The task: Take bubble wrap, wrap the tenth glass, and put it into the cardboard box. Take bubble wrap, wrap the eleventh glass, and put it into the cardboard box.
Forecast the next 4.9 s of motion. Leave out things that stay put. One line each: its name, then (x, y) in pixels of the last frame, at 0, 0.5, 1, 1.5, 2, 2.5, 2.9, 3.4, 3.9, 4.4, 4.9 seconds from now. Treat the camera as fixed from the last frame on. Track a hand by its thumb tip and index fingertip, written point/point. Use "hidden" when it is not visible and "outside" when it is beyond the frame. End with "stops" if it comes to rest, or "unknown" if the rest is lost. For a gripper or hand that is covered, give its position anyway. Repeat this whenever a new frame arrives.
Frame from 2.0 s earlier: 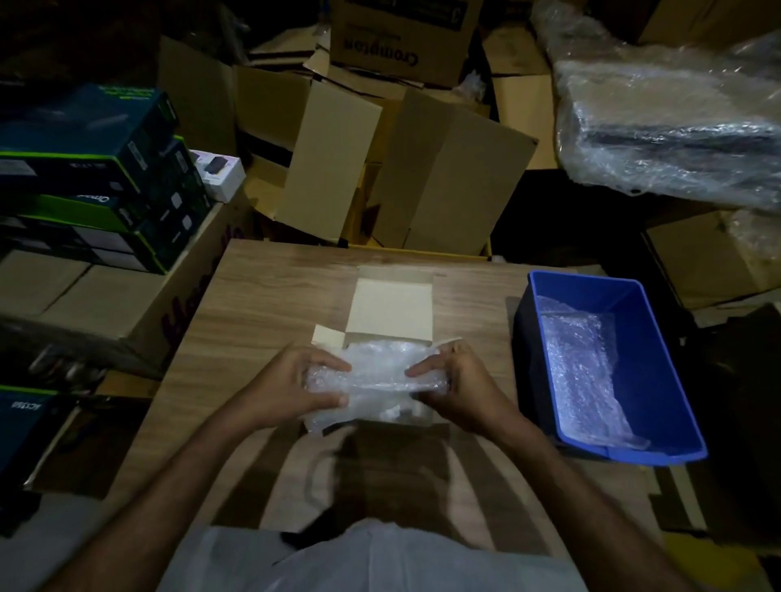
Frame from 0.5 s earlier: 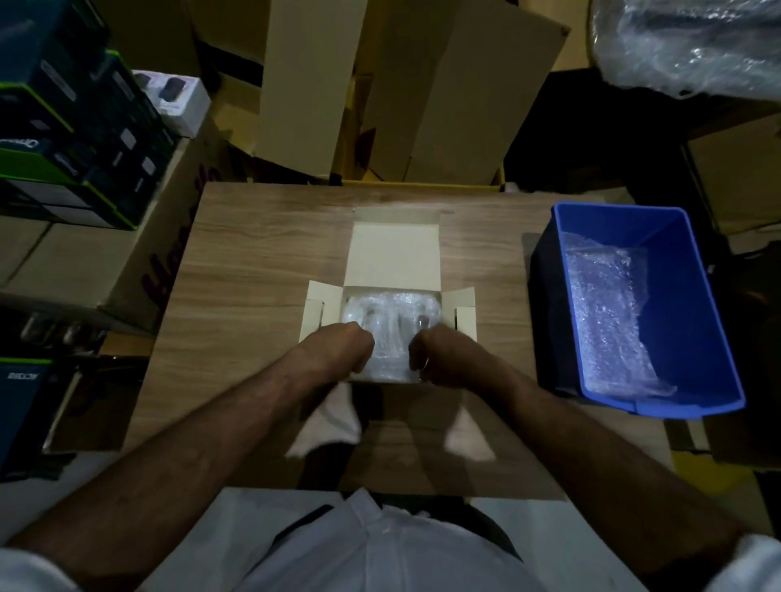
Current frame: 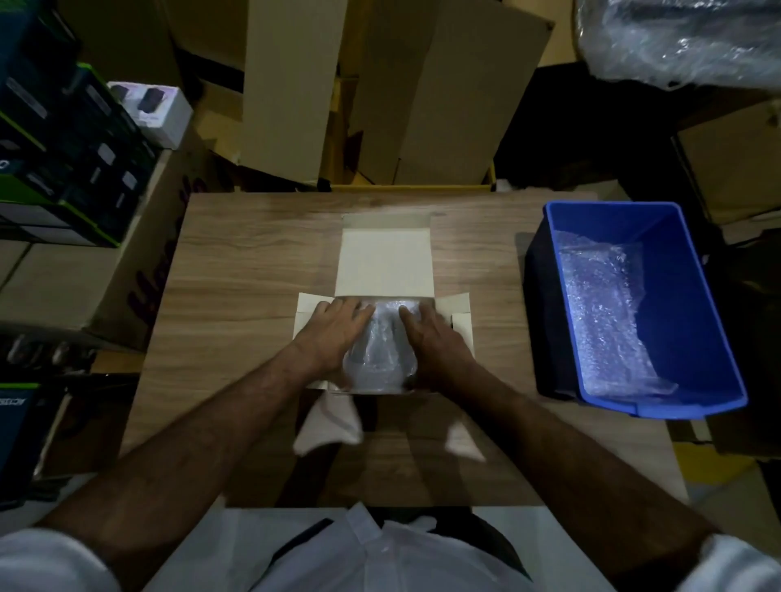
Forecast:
bubble wrap sheet: (605, 317) (605, 317) (605, 317) (605, 317) (605, 317) (605, 317) (605, 317) (605, 317) (606, 316) (639, 317) (658, 288)
left hand: (350, 386)/(368, 303) (359, 377)/(371, 305) (483, 348)/(471, 287) (586, 328)/(569, 292) (577, 322)/(582, 275) (582, 321)/(586, 272) (582, 324)/(583, 273) (582, 325)/(583, 273) (580, 326)/(582, 275) (614, 311)/(626, 278) (670, 288)/(641, 237)
right hand: (402, 387)/(404, 304) (397, 375)/(403, 301) (517, 324)/(535, 273) (617, 388)/(608, 341) (623, 349)/(617, 348) (631, 378)/(644, 369) (633, 385)/(644, 382) (614, 382)/(608, 369) (623, 372)/(627, 358) (674, 330)/(679, 322) (718, 282)/(710, 253)

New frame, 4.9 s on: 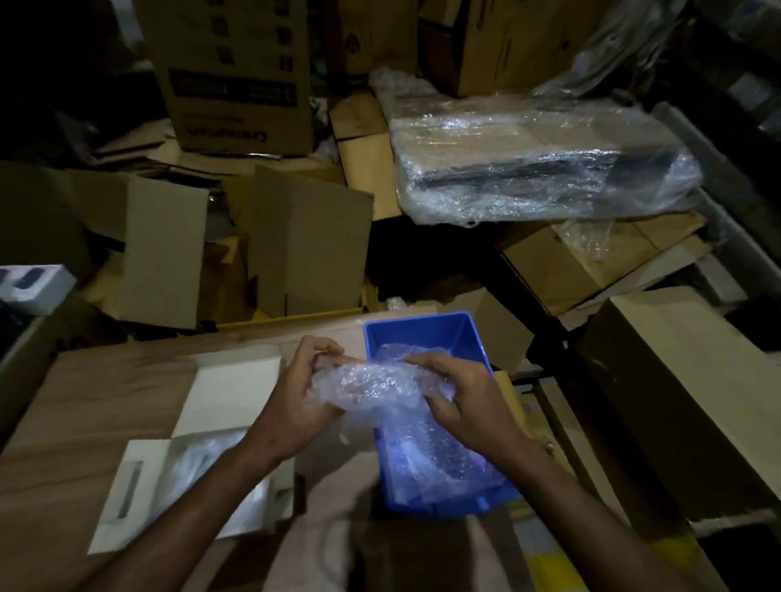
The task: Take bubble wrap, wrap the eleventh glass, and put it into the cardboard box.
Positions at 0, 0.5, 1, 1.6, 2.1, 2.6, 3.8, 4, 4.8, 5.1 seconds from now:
bubble wrap sheet: (381, 393) (225, 440) (180, 476) (163, 512) (166, 490) (176, 507) (226, 486) (224, 487) (235, 485) (226, 484)
left hand: (364, 395)/(344, 356) (183, 374)/(202, 391) (117, 437)/(143, 444) (66, 549)/(92, 475) (60, 470)/(87, 464) (71, 523)/(86, 511) (181, 470)/(194, 454) (173, 502)/(197, 441) (205, 484)/(213, 440) (190, 523)/(200, 441)
right hand: (423, 381)/(410, 360) (241, 414)/(239, 408) (191, 455)/(256, 411) (207, 491)/(223, 436) (205, 449)/(214, 446) (236, 473)/(230, 461) (247, 460)/(251, 460) (252, 469)/(247, 469) (218, 514)/(243, 440) (213, 518)/(235, 435)

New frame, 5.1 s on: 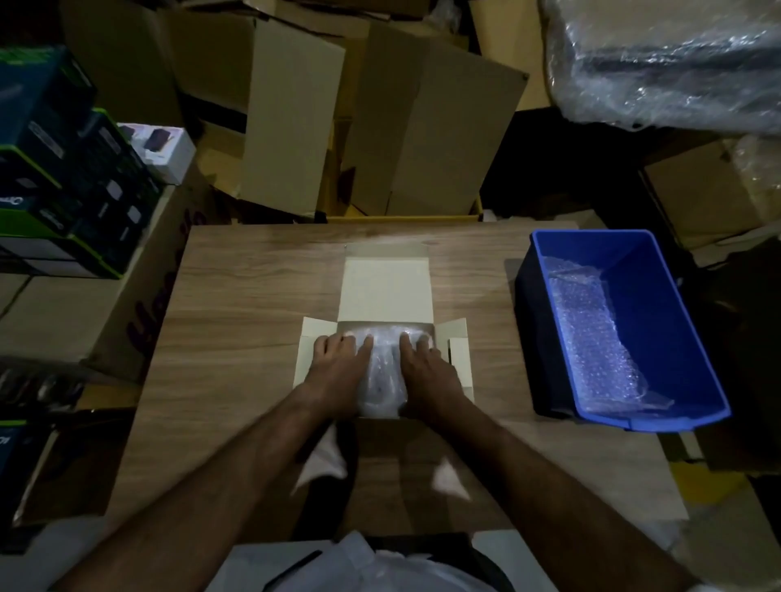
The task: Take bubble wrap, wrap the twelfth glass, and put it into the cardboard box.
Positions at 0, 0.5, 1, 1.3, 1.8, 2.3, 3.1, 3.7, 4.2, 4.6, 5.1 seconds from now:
bubble wrap sheet: (383, 371) (364, 370) (364, 370) (364, 370) (364, 370) (364, 370) hidden hidden hidden hidden hidden
bubble wrap sheet: (593, 338) (593, 338) (593, 338) (593, 338) (604, 329) (675, 334) (454, 371) (394, 366) (375, 361) (383, 365) (385, 367)
left hand: (372, 401)/(372, 329) (488, 358)/(475, 313) (579, 341)/(559, 314) (572, 338)/(569, 301) (573, 342)/(573, 294) (629, 319)/(648, 303) (431, 297)/(412, 312) (354, 333)/(361, 328) (360, 397)/(354, 339) (357, 391)/(351, 359) (371, 394)/(371, 339)
right hand: (394, 399)/(409, 329) (520, 347)/(533, 297) (608, 409)/(600, 352) (590, 375)/(581, 351) (628, 352)/(623, 352) (724, 346)/(729, 293) (501, 315)/(524, 286) (428, 340)/(426, 349) (406, 373)/(399, 329) (407, 397)/(405, 363) (394, 395)/(406, 350)

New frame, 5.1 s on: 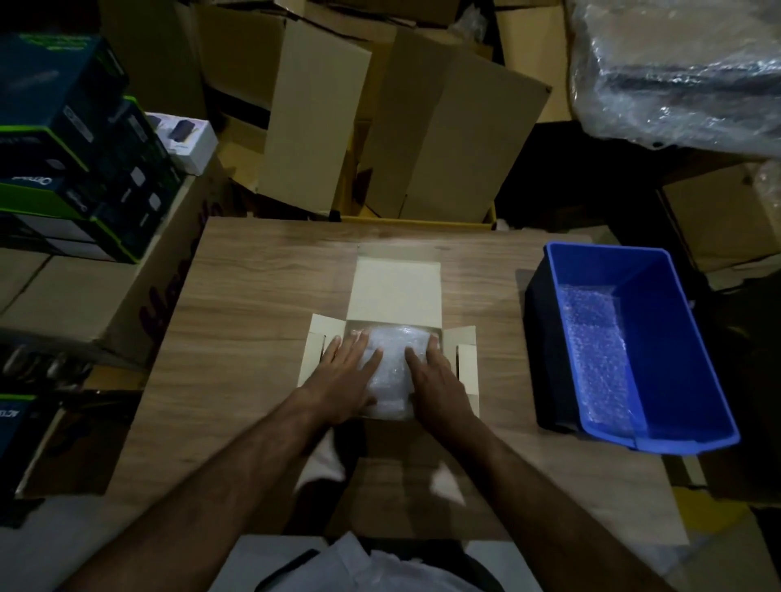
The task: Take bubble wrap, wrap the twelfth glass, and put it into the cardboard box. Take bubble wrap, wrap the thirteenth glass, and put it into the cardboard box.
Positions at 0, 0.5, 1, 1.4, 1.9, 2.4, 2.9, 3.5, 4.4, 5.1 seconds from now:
bubble wrap sheet: (598, 358) (598, 358) (598, 358) (598, 358) (598, 358) (600, 344) (686, 382) (559, 328) (397, 387) (390, 369)
left hand: (375, 395)/(379, 340) (381, 393)/(380, 338) (442, 371)/(433, 318) (578, 370)/(568, 327) (583, 357)/(576, 318) (592, 357)/(592, 312) (638, 427)/(622, 325) (521, 267)/(496, 279) (343, 371)/(337, 358) (356, 353)/(340, 316)
right hand: (398, 397)/(413, 353) (402, 394)/(410, 338) (475, 358)/(480, 306) (603, 383)/(618, 333) (613, 425)/(589, 367) (615, 371)/(607, 378) (689, 345)/(675, 328) (595, 255)/(578, 273) (444, 379)/(445, 369) (433, 359)/(456, 308)

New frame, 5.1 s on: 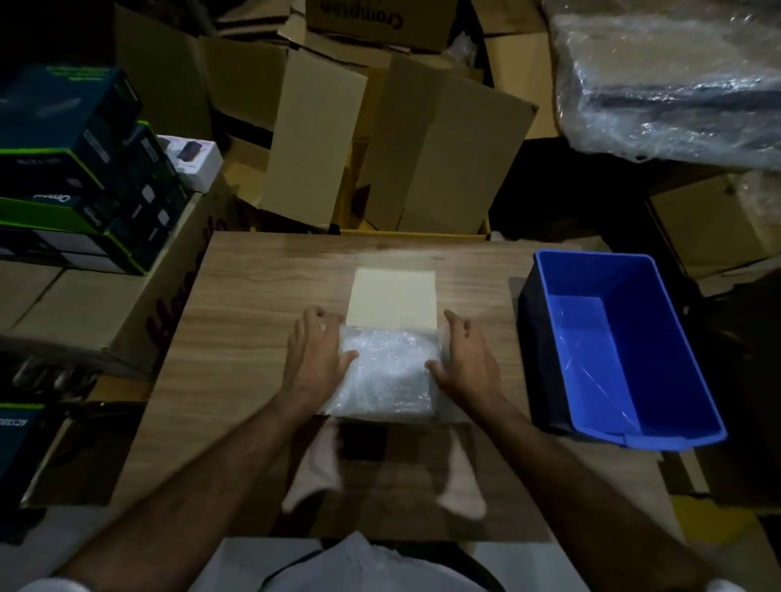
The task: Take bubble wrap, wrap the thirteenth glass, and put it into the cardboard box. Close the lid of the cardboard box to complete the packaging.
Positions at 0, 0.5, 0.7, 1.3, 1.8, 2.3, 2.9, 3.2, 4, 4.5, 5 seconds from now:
left hand: (354, 357)/(339, 322) (384, 407)/(366, 341) (382, 384)/(364, 344) (386, 383)/(367, 333) (368, 394)/(357, 347) (375, 385)/(370, 338) (373, 389)/(371, 339) (370, 385)/(370, 339) (368, 391)/(363, 357) (366, 369)/(369, 352) (374, 309)/(351, 234)
right hand: (428, 362)/(450, 313) (410, 398)/(427, 341) (396, 402)/(419, 342) (420, 393)/(427, 349) (381, 395)/(418, 335) (394, 393)/(419, 335) (397, 403)/(409, 338) (411, 388)/(418, 342) (404, 385)/(420, 345) (405, 365)/(400, 348) (402, 312)/(438, 243)

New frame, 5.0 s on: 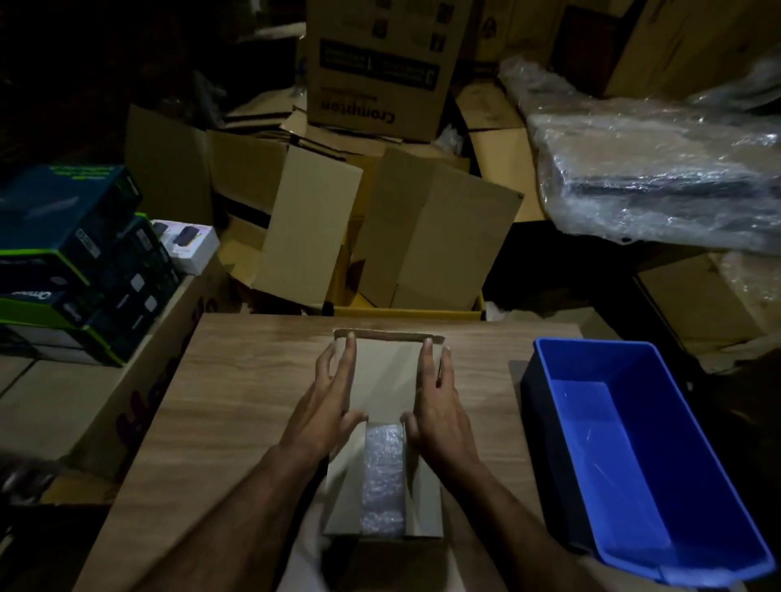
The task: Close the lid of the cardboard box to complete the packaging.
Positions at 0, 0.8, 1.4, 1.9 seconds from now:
small cardboard box: (384, 452) (380, 480) (385, 487) (386, 469)
left hand: (369, 410)/(345, 332) (348, 523)/(354, 502) (348, 543)/(354, 526) (345, 535)/(358, 508)
right hand: (399, 412)/(436, 340) (417, 522)/(413, 495) (425, 549)/(416, 523) (436, 551)/(420, 517)

